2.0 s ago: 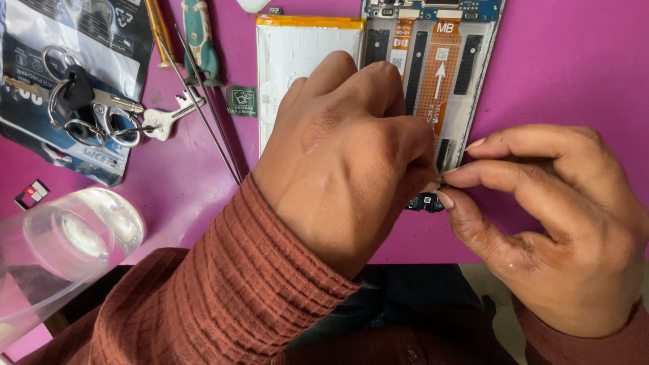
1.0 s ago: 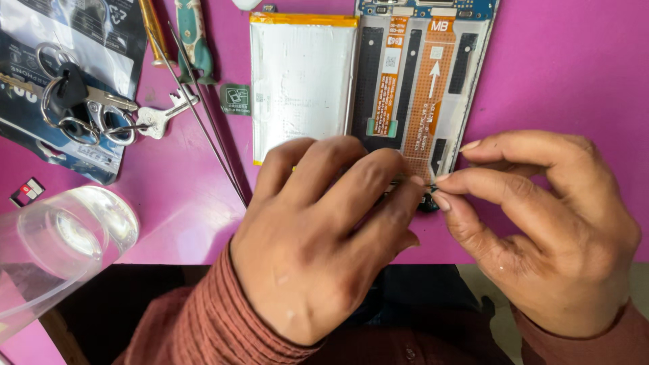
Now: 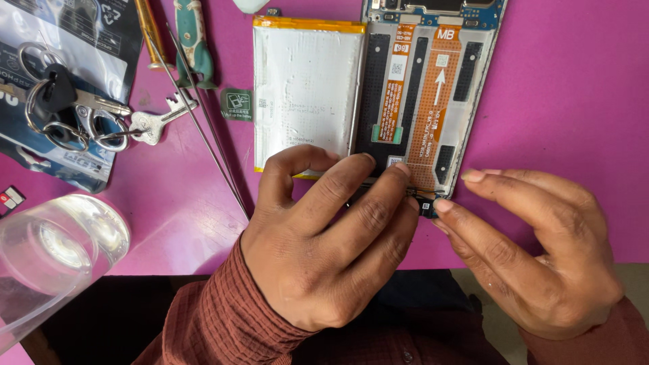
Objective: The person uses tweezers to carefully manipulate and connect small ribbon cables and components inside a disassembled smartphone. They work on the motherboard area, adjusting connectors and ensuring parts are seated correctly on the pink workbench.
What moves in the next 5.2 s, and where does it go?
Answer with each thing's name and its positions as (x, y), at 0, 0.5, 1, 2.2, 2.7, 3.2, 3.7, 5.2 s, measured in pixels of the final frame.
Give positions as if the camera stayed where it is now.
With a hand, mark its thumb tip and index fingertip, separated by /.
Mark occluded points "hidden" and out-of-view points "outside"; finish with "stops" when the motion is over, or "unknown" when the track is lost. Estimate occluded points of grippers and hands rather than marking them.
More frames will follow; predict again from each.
long metal tweezers: (207, 130) (207, 130) (207, 130) (207, 130) (208, 95) (275, 308) (341, 274) (339, 259)
left hand: (398, 232)/(412, 197) (395, 225)/(414, 194) (395, 230)/(414, 192) (323, 203)/(305, 175) (242, 139)/(176, 69) (338, 341)/(351, 297) (398, 253)/(376, 237) (390, 243)/(374, 230)
right hand: (444, 226)/(446, 207) (448, 226)/(445, 208) (445, 225)/(443, 205) (438, 224)/(445, 207) (443, 226)/(454, 204) (444, 221)/(450, 202) (448, 230)/(462, 204) (444, 219)/(456, 198)

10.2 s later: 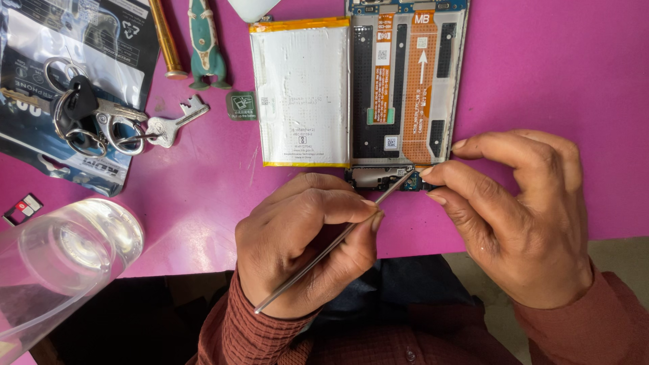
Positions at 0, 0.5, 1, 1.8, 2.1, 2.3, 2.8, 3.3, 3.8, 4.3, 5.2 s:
right hand: (429, 198)/(434, 174) (429, 197)/(434, 174) (434, 187)/(460, 172) (437, 196)/(449, 181) (440, 190)/(453, 174) (437, 196)/(444, 179) (437, 196)/(440, 176) (436, 194)/(433, 175) (434, 200)/(434, 176) (437, 199)/(432, 176) (439, 197)/(433, 173)

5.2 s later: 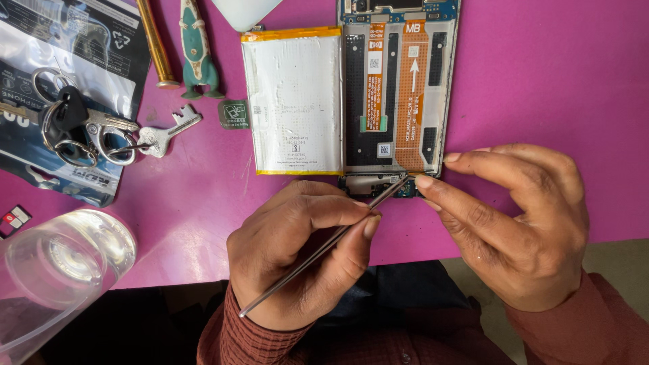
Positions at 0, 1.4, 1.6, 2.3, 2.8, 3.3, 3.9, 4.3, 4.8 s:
right hand: (433, 206)/(427, 182) (432, 205)/(424, 184) (428, 203)/(426, 184) (430, 198)/(419, 177) (433, 200)/(417, 177) (448, 196)/(414, 178) (448, 198)/(415, 179) (437, 198)/(414, 181) (429, 206)/(422, 179)

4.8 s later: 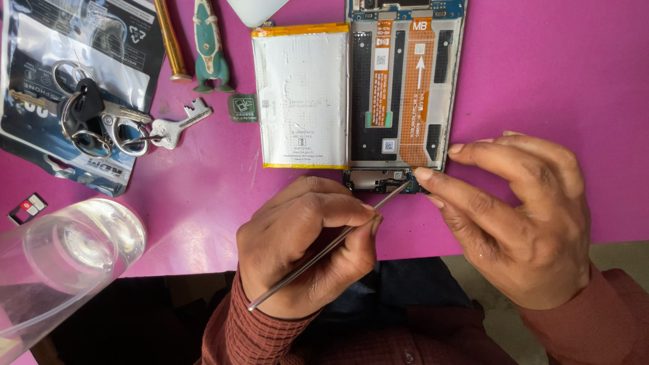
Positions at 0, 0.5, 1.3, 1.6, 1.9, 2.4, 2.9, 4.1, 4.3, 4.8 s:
long metal tweezers: (330, 246) (329, 244) (331, 251) (330, 252) (330, 252) (330, 251) (330, 252) (350, 237) (353, 234) (348, 241)
right hand: (433, 205)/(426, 178) (434, 204)/(427, 179) (432, 201)/(447, 186) (430, 205)/(443, 188) (432, 203)/(442, 184) (432, 206)/(436, 185) (436, 200)/(470, 180) (433, 223)/(427, 209) (436, 224)/(426, 211) (432, 217)/(429, 198)

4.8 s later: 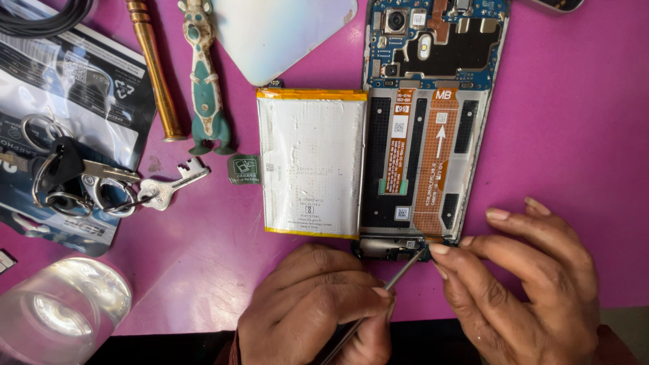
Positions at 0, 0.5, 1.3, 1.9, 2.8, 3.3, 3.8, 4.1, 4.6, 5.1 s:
long metal tweezers: (363, 316) (349, 322) (354, 317) (354, 314) (348, 315) stops
left hand: (385, 280)/(373, 299) (395, 296)/(378, 298) (394, 296)/(377, 289) (393, 295)/(378, 291) (390, 296)/(373, 287) (400, 300)/(381, 294) (398, 293)/(375, 287) (397, 289)/(375, 286) (394, 296)/(374, 288) (399, 295)/(379, 289)
right hand: (443, 268)/(441, 251) (434, 259)/(445, 241) (434, 253)/(448, 237) (439, 252)/(455, 239) (438, 253)/(450, 239) (437, 258)/(448, 241) (436, 262)/(442, 244) (435, 254)/(430, 243) (436, 248)/(438, 238) (433, 252)/(447, 242)

